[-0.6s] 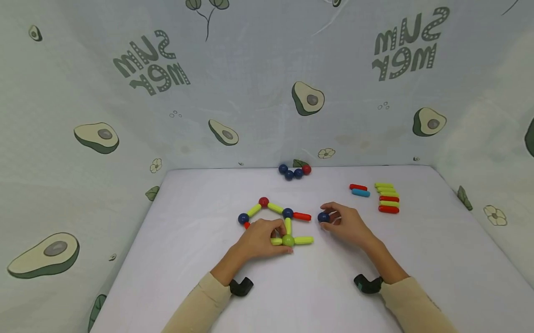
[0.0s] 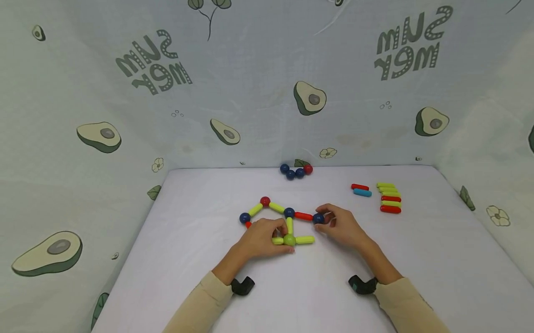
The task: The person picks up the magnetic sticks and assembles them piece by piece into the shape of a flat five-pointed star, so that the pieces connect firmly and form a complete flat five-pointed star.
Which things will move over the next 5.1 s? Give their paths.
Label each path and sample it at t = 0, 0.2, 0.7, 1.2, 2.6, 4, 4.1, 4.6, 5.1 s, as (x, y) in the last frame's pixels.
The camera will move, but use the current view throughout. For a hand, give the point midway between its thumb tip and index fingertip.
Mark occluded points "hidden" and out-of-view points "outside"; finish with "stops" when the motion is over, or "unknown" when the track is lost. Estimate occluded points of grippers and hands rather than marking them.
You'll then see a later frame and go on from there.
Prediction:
magnetic stick-and-ball pentagon frame: (270, 223) (270, 222) (269, 223) (269, 222) (275, 218) (282, 217) (282, 217) (278, 218) (273, 224)
yellow-green magnetic stick: (305, 240) (305, 240) (305, 239) (301, 235) (298, 251) (273, 255) (273, 255) (277, 256) (282, 261)
red magnetic stick: (304, 216) (304, 217) (304, 217) (303, 220) (303, 239) (287, 248) (287, 249) (291, 248) (295, 252)
dark blue magnetic ball: (318, 219) (318, 219) (318, 220) (317, 226) (309, 254) (279, 263) (279, 264) (286, 265) (296, 270)
light blue magnetic stick: (362, 192) (362, 192) (362, 192) (362, 192) (361, 192) (335, 221) (330, 225) (312, 233) (309, 234)
left hand: (300, 246) (302, 244) (315, 243) (313, 239) (303, 242) (297, 239) (296, 239) (298, 240) (298, 246)
right hand: (326, 221) (327, 221) (328, 222) (326, 228) (366, 199) (344, 222) (339, 226) (320, 236) (317, 238)

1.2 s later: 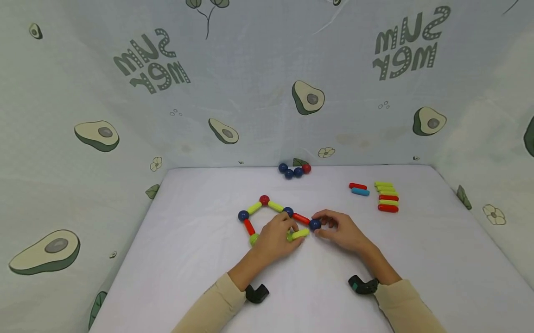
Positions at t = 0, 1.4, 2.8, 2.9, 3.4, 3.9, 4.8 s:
magnetic stick-and-ball pentagon frame: (267, 221) (273, 217) (280, 216) (280, 216) (276, 217) (272, 223) (271, 224)
yellow-green magnetic stick: (300, 234) (296, 250) (271, 254) (271, 254) (275, 255) (280, 260) (279, 261)
red magnetic stick: (301, 219) (301, 238) (285, 247) (285, 248) (289, 247) (293, 251) (293, 252)
dark blue magnetic ball: (315, 225) (307, 253) (277, 262) (277, 263) (284, 264) (294, 269) (293, 270)
light blue magnetic stick: (360, 191) (359, 191) (333, 220) (328, 224) (310, 233) (307, 233) (307, 236)
left hand: (311, 238) (301, 241) (295, 238) (294, 238) (296, 239) (296, 245) (295, 246)
right hand: (324, 227) (364, 198) (342, 222) (337, 225) (318, 235) (315, 237) (367, 187)

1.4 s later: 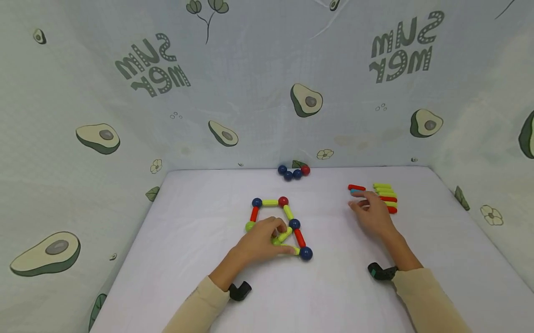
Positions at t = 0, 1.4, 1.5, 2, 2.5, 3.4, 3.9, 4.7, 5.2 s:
yellow-green magnetic stick: (295, 251) (271, 255) (271, 255) (275, 256) (279, 261) stops
red magnetic stick: (300, 239) (284, 248) (284, 249) (288, 248) (293, 252) stops
dark blue magnetic ball: (306, 253) (276, 263) (276, 263) (283, 265) (293, 270) (293, 271) stops
light blue magnetic stick: (357, 192) (332, 221) (327, 225) (309, 233) (306, 234) (306, 237) stops
red magnetic stick: (356, 188) (356, 188) (356, 188) (356, 188) (356, 188) (355, 188) (352, 195) (318, 209) (304, 212)
right hand: (362, 199) (341, 222) (336, 226) (317, 236) (315, 238) (365, 188) (361, 196) (327, 212) (312, 215)

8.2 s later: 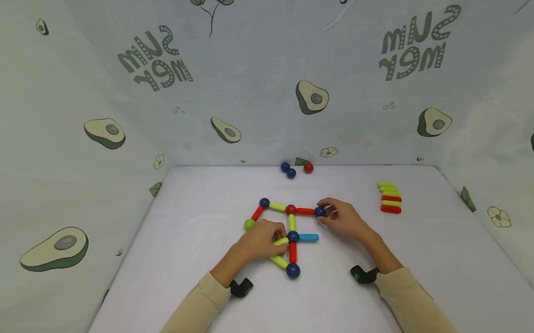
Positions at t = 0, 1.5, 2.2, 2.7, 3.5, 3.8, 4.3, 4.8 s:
magnetic stick-and-ball pentagon frame: (273, 224) (273, 225) (271, 223) (274, 217) (279, 219) stops
yellow-green magnetic stick: (279, 262) (283, 265) (272, 264) (261, 249) (245, 226) (245, 225) (247, 218) (248, 218)
red magnetic stick: (293, 253) (293, 259) (284, 259) hidden hidden (245, 237) (249, 230) (248, 230)
dark blue magnetic ball: (293, 270) (293, 271) (280, 272) (248, 256) (237, 239) (237, 237) (238, 228) (238, 228)
light blue magnetic stick: (309, 238) (307, 232) (302, 236) (288, 246) (280, 254) (280, 255) hidden hidden
red magnetic stick: (305, 212) (305, 217) (304, 222) (300, 237) (293, 248) (292, 248) stops
dark blue magnetic ball: (320, 213) (319, 223) (317, 232) (303, 254) (288, 265) (286, 264) (280, 261) (280, 261)
red magnetic stick: (391, 209) (391, 209) (391, 209) (390, 212) (387, 215) (372, 221) (342, 226) (319, 234)
left hand: (295, 246) (315, 238) (303, 239) (294, 239) (298, 237) stops
right hand: (329, 214) (328, 224) (330, 223) (374, 210) (399, 218) (382, 222) (349, 228) (325, 237)

